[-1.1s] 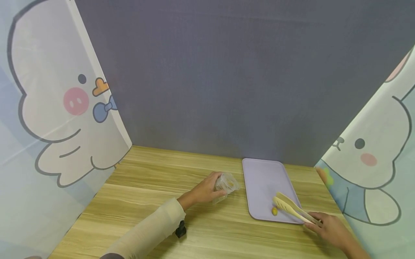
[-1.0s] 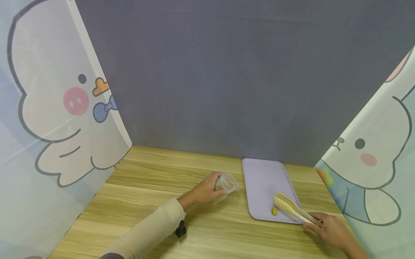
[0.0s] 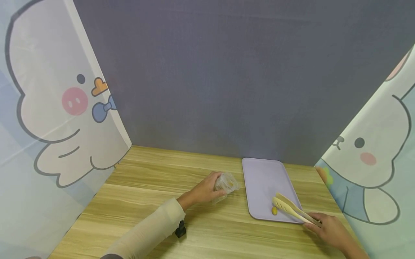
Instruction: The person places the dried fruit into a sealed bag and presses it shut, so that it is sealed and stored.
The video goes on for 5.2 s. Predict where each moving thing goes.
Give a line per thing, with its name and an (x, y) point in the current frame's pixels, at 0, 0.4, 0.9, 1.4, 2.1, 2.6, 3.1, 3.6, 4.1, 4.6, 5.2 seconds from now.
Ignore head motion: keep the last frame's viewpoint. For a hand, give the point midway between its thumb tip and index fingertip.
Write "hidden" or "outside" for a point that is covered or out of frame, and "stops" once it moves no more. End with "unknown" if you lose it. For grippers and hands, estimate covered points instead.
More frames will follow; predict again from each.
cream plastic tongs: (300, 213) (301, 212) (295, 206) (291, 201) (282, 196) (273, 190) (263, 186) (257, 185) (255, 185) (258, 184) (266, 186)
right hand: (310, 226) (310, 224) (304, 217) (299, 212) (289, 205) (280, 199) (269, 195) (262, 194) (260, 194) (263, 192) (272, 194)

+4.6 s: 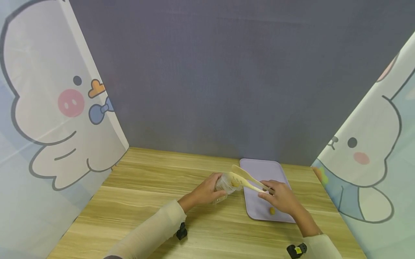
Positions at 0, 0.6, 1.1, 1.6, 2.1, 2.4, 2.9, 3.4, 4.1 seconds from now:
cream plastic tongs: (255, 184) (263, 186) (269, 189) (275, 192) (281, 195) (284, 199) (289, 204) (292, 210) (296, 215)
right hand: (261, 193) (270, 194) (276, 197) (283, 201) (289, 205) (291, 209) (297, 215) (301, 221) (304, 227)

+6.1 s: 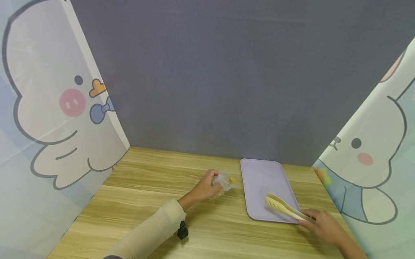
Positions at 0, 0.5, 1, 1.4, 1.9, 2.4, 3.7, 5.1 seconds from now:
cream plastic tongs: (294, 212) (287, 204) (278, 195) (271, 189) (264, 184) (257, 180) (258, 180) (297, 187)
right hand: (303, 222) (294, 213) (286, 204) (278, 198) (270, 194) (262, 189) (263, 186) (301, 196)

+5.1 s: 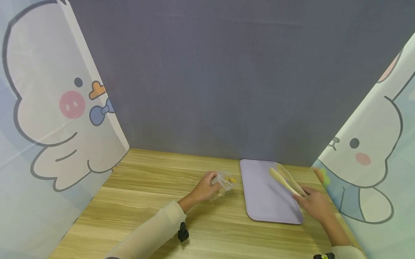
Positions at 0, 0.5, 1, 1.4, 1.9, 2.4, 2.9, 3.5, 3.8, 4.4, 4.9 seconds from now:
cream plastic tongs: (295, 187) (308, 193) (312, 201) (312, 203) (312, 204) (315, 209) stops
right hand: (300, 196) (313, 197) (316, 205) (316, 211) (316, 212) (318, 199) (289, 189) (260, 182) (244, 183) (234, 191) (236, 187)

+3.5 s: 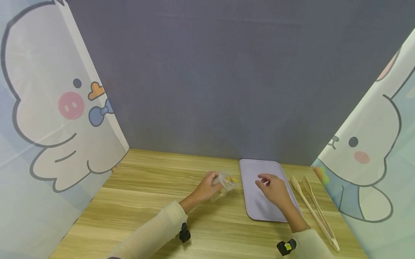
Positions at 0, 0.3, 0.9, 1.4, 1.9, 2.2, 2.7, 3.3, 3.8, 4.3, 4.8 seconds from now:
clear zip bag: (224, 185) (225, 186) (225, 186) (225, 188) (229, 185) (231, 187) (234, 191) (235, 188) (234, 181) stops
left hand: (224, 183) (224, 184) (226, 184) (227, 185) (224, 190) (221, 188) (222, 198) (217, 200) (215, 199) (218, 198) (220, 186)
right hand: (259, 182) (244, 183) (233, 191) (236, 186) (238, 180) (239, 181) (243, 183) (252, 176) (261, 169) (252, 170) (251, 169)

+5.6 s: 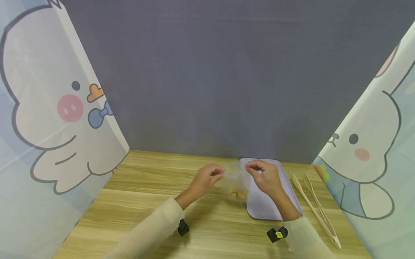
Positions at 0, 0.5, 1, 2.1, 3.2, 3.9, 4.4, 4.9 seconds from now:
clear zip bag: (235, 183) (230, 181) (227, 179) (230, 184) (226, 182) (234, 184) (233, 183) (230, 182)
left hand: (224, 177) (222, 175) (220, 170) stops
right hand: (248, 170) (249, 170) (242, 190) (244, 208) (247, 177) (248, 173) stops

